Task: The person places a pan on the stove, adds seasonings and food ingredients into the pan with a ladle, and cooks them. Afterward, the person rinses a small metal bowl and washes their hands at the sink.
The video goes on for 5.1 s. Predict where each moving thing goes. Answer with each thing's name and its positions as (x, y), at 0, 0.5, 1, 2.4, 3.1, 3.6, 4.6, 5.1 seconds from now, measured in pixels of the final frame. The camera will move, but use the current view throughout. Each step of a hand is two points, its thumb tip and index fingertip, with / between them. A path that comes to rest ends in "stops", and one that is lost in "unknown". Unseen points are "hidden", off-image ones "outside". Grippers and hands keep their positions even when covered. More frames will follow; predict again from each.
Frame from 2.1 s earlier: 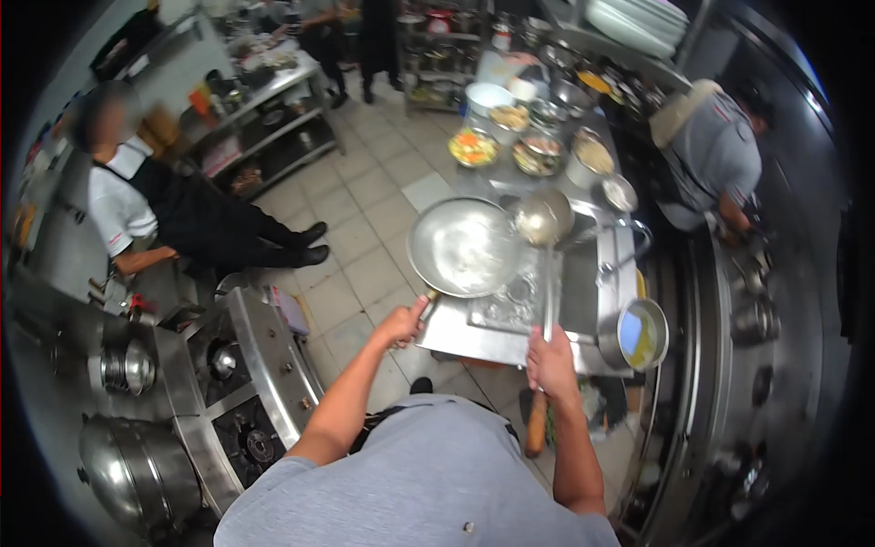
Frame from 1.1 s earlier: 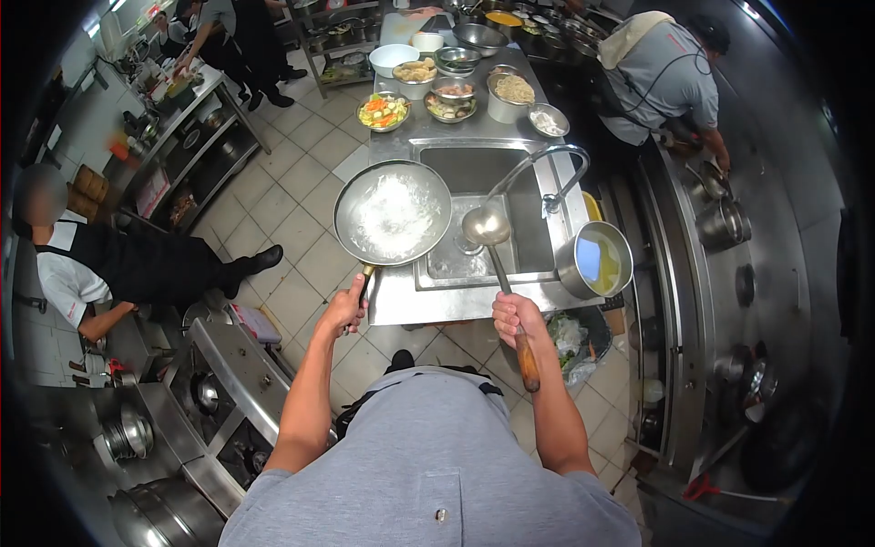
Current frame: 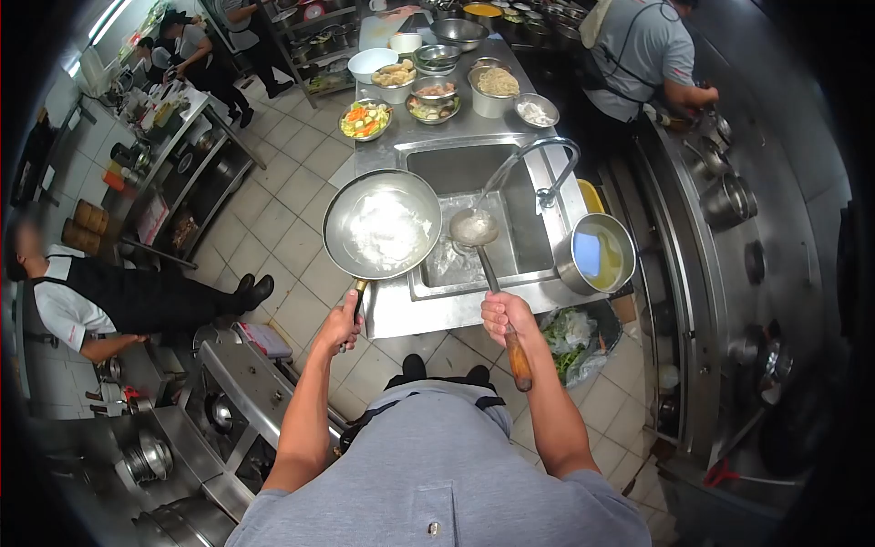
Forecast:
metal frying pan: (381, 224) (381, 224) (379, 225) (381, 225) (373, 238) (396, 292) (394, 484) (366, 518)
metal ladle with wooden handle: (492, 283) (498, 282) (471, 274) (524, 276) (495, 290) (521, 264) (391, 401) (412, 402)
left hand: (353, 290)/(356, 323) (353, 287)/(357, 320) (348, 290)/(356, 320) (350, 291)/(359, 319) (360, 320)/(353, 317) (416, 388)/(405, 382) (480, 517)/(472, 520) (444, 546)/outside
right hand: (488, 295)/(504, 307) (494, 301)/(505, 306) (466, 306)/(465, 304) (522, 298)/(531, 297) (494, 333)/(498, 330) (541, 316)/(542, 309) (427, 427)/(431, 422) (434, 409)/(440, 406)

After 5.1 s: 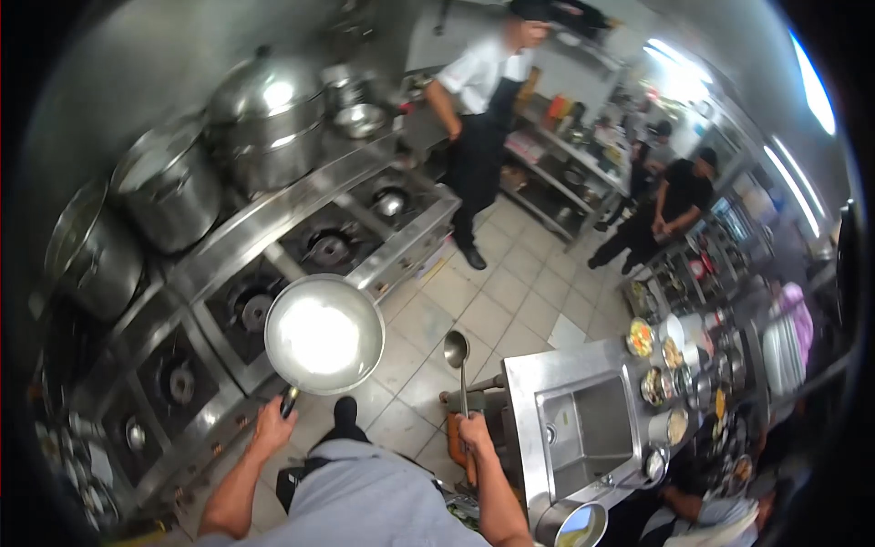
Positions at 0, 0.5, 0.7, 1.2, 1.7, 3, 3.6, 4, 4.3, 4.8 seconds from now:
metal frying pan: (324, 335) (287, 292) (272, 288) (245, 287) (244, 290) stops
metal ladle with wooden handle: (463, 397) (445, 444) (438, 460) (427, 367) (447, 317) (354, 425) outside outside outside hidden
left hand: (295, 414)/(284, 405) (266, 359)/(258, 356) (256, 354)/(248, 352) (254, 350)/(246, 352) (274, 343)/(264, 344) (310, 439)/(284, 410) outside outside outside outside
right hand: (457, 416)/(457, 421) (433, 461)/(432, 466) (426, 456)/(423, 461) (426, 384)/(427, 392) (451, 329)/(453, 332) (366, 436)/(366, 426) (303, 368)/(298, 377) (304, 380)/(313, 376) (282, 455)/(285, 458) (150, 530)/(150, 528)

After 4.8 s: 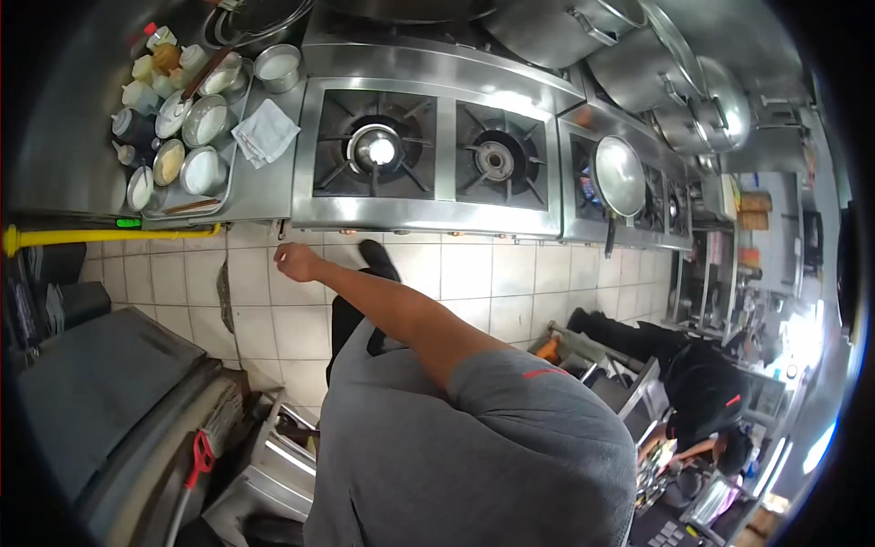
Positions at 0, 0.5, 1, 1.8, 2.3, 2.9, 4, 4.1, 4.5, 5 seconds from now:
metal ladle with wooden handle: (263, 432) (139, 391) (93, 325) (67, 315) (55, 301) (61, 273) (62, 260) (62, 259) (59, 269) (62, 253)
small metal spoon: hidden hidden (142, 183) (110, 186) (137, 185) (118, 209) (127, 181) (136, 167) (160, 169) (123, 185)
left hand: (329, 421)/(329, 419) (135, 389)/(131, 386) (78, 321)/(93, 329) (62, 308)/(71, 324) (44, 310)/(54, 316) (50, 283)/(59, 289) (55, 261)/(63, 268) (55, 261)/(62, 268) (50, 273)/(60, 280) (52, 257)/(63, 263)
right hand: (285, 264)/(284, 260) (239, 278)/(244, 275) (141, 172)/(151, 164) (112, 184)/(118, 185) (144, 172)/(148, 178) (120, 196)/(122, 193) (137, 170)/(143, 172) (140, 172)/(146, 169) (166, 165)/(171, 167) (128, 193)/(127, 188)

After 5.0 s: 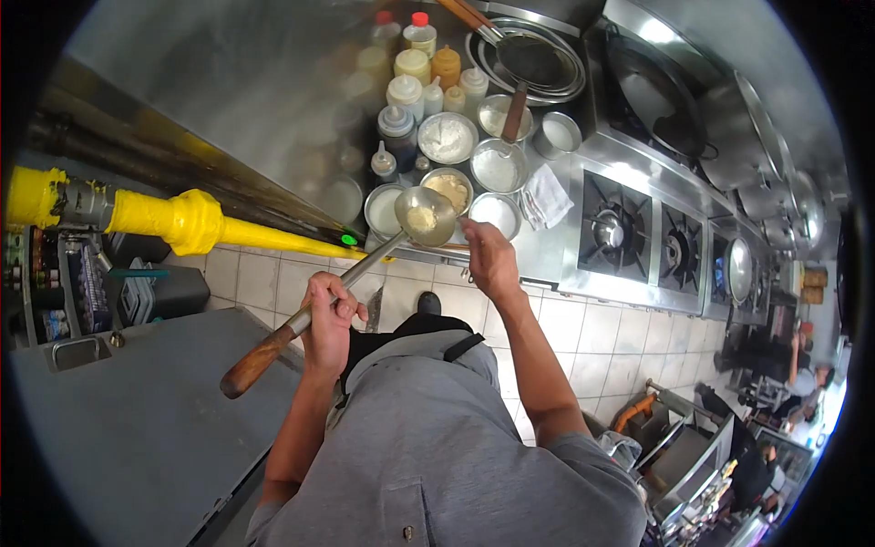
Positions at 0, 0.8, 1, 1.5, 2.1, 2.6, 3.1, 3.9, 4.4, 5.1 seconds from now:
metal ladle with wooden handle: (342, 282) (357, 297) (357, 295) (360, 292) (359, 286) (325, 305) (335, 287) (354, 277) (359, 275) (536, 306)
small metal spoon: (458, 216) (509, 224) (512, 225) (518, 223) (495, 208) (451, 199) (466, 199) (512, 217) (494, 213) (500, 218)
left hand: (312, 282)/(339, 296) (312, 302)/(341, 317) (316, 302)/(342, 315) (328, 292)/(353, 308) (332, 287)/(357, 304) (292, 317)/(318, 327) (302, 290)/(327, 305) (309, 282)/(335, 298) (317, 285)/(343, 298) (525, 349)/(542, 335)
right hand: (474, 232)/(468, 224) (546, 225)/(533, 228) (552, 228)/(537, 230) (560, 226)/(546, 228) (524, 208)/(515, 209) (469, 195)/(464, 197) (500, 194)/(485, 199) (547, 215)/(535, 218) (499, 210)/(498, 209) (520, 402)/(479, 386)

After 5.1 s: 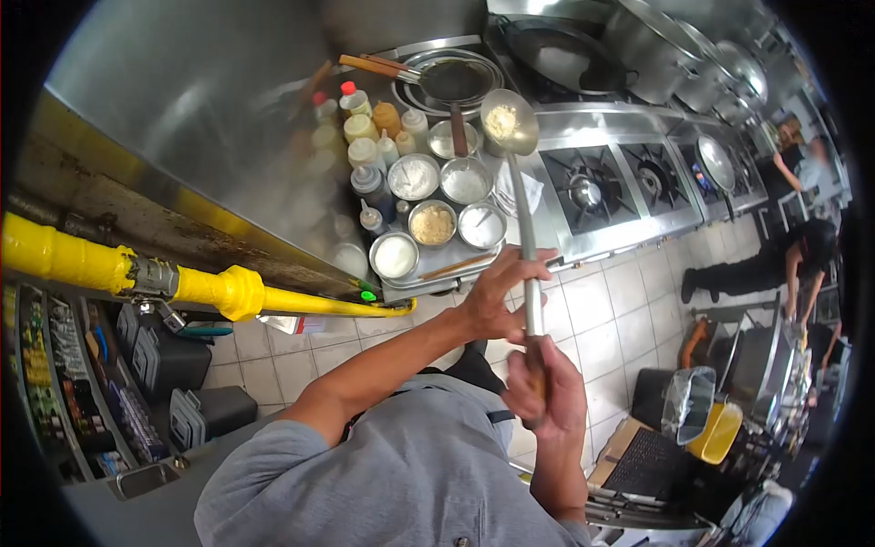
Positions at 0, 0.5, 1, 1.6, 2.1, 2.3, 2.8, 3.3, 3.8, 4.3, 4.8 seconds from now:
metal ladle with wooden handle: (529, 253) (688, 316) (728, 304) (697, 322) (708, 262) (726, 270) (764, 322) (779, 275) (754, 200) (750, 189) (764, 195)
translucent squeeze bottle: (387, 149) hidden hidden hidden (412, 87) (482, 52) (724, 206) (736, 213) (728, 199) (719, 202) (735, 179)
left hand: (541, 296)/(546, 274) (431, 156)/(406, 136) (370, 152)/(370, 136) (400, 145)/(401, 129) (398, 91)/(393, 69) (463, 40)/(451, 13) (718, 190)/(715, 170) (729, 218)/(732, 205) (726, 207)/(725, 195) (717, 208)/(711, 190) (733, 191)/(727, 180)
right hand: (555, 333)/(514, 334) (667, 366)/(655, 367) (708, 336)/(701, 343) (701, 319)/(697, 329) (700, 299)/(695, 297) (717, 301)/(711, 302) (753, 346)/(749, 354) (775, 296)/(768, 295) (757, 230)/(756, 227) (758, 215)/(754, 213) (774, 219)/(770, 221)

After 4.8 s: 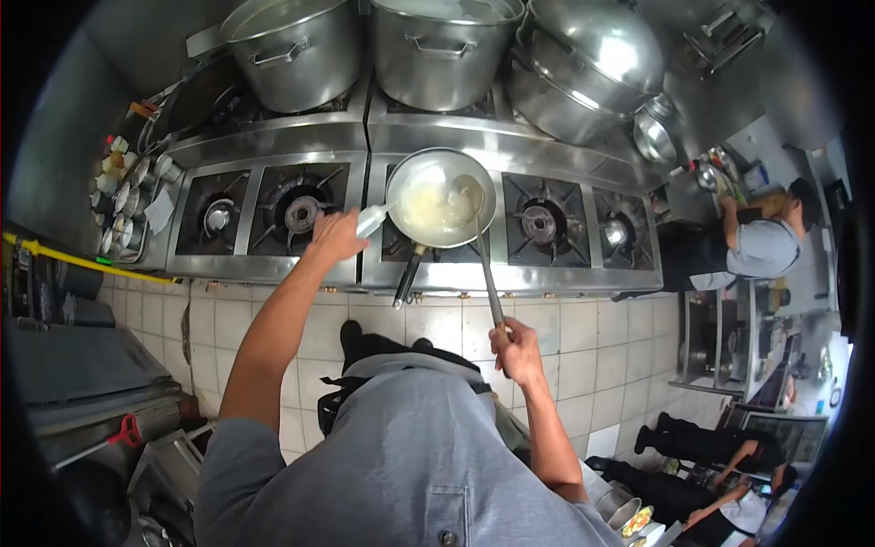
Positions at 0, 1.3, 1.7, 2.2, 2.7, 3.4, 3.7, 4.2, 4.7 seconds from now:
metal ladle with wooden handle: (487, 271) (443, 284) (410, 287) (389, 260) (369, 236) (340, 218) (309, 213) (324, 235) (360, 248)
translucent squeeze bottle: (368, 222) (389, 216) (234, 279) (181, 391) (100, 250) (94, 173) (111, 177) hidden hidden
left hand: (364, 243)/(352, 221) (391, 239)/(373, 214) (246, 293)/(234, 272) (189, 394)/(179, 389) (106, 249)/(101, 247) (96, 175)/(92, 167) (107, 182)/(106, 170) (113, 214)/(113, 211) (210, 309)/(210, 309)
right hand: (494, 331)/(491, 332) (440, 319)/(434, 317) (412, 320)/(409, 325) (379, 290)/(381, 293) (360, 262)/(361, 264) (319, 240)/(334, 249) (296, 242)/(302, 253) (311, 258)/(318, 263) (339, 285)/(351, 284)

